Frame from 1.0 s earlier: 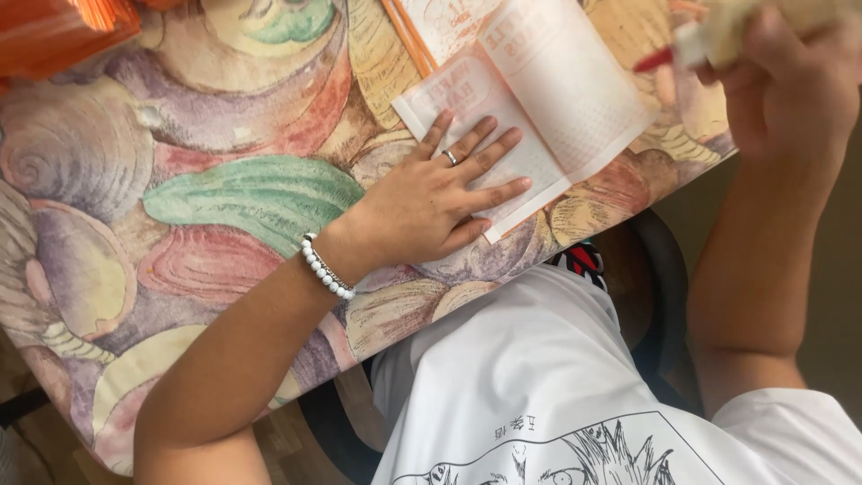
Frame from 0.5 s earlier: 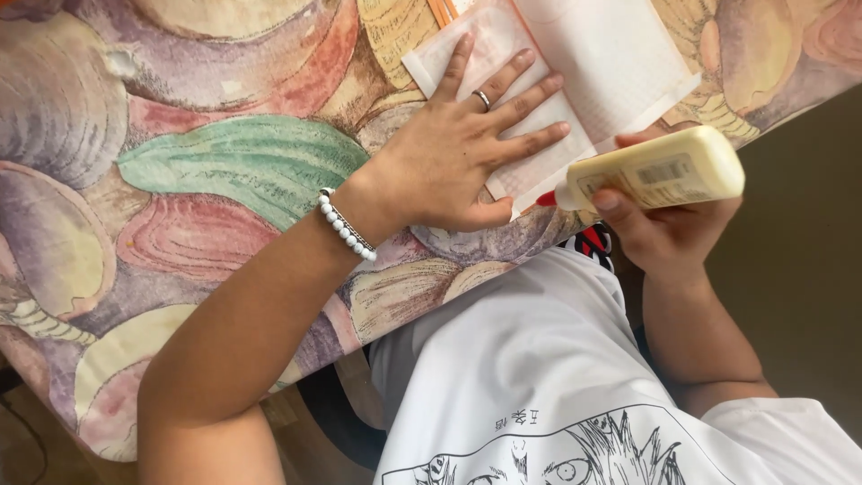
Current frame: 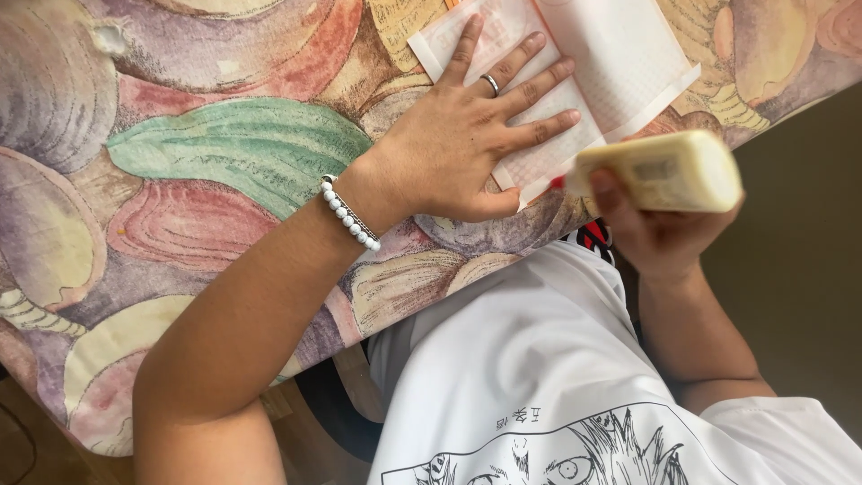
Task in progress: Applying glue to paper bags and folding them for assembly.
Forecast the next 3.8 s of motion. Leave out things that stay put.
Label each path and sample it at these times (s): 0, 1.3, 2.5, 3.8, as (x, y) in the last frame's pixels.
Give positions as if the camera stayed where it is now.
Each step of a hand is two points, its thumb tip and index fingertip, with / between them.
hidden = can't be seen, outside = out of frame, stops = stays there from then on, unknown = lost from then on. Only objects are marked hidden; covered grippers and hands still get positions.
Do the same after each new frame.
glue bottle with red nozzle: (653, 174) (725, 131) (698, 150) (849, 98)
unfolded white paper bag with faint print: (562, 73) (562, 73) (562, 73) (624, 57)
left hand: (530, 198)/(582, 117) (531, 195)/(587, 104) (534, 189)/(579, 99) (575, 126)/(591, 115)
right hand: (608, 169)/(666, 150) (691, 124)/(773, 128) (661, 142)/(734, 124) outside/(816, 92)

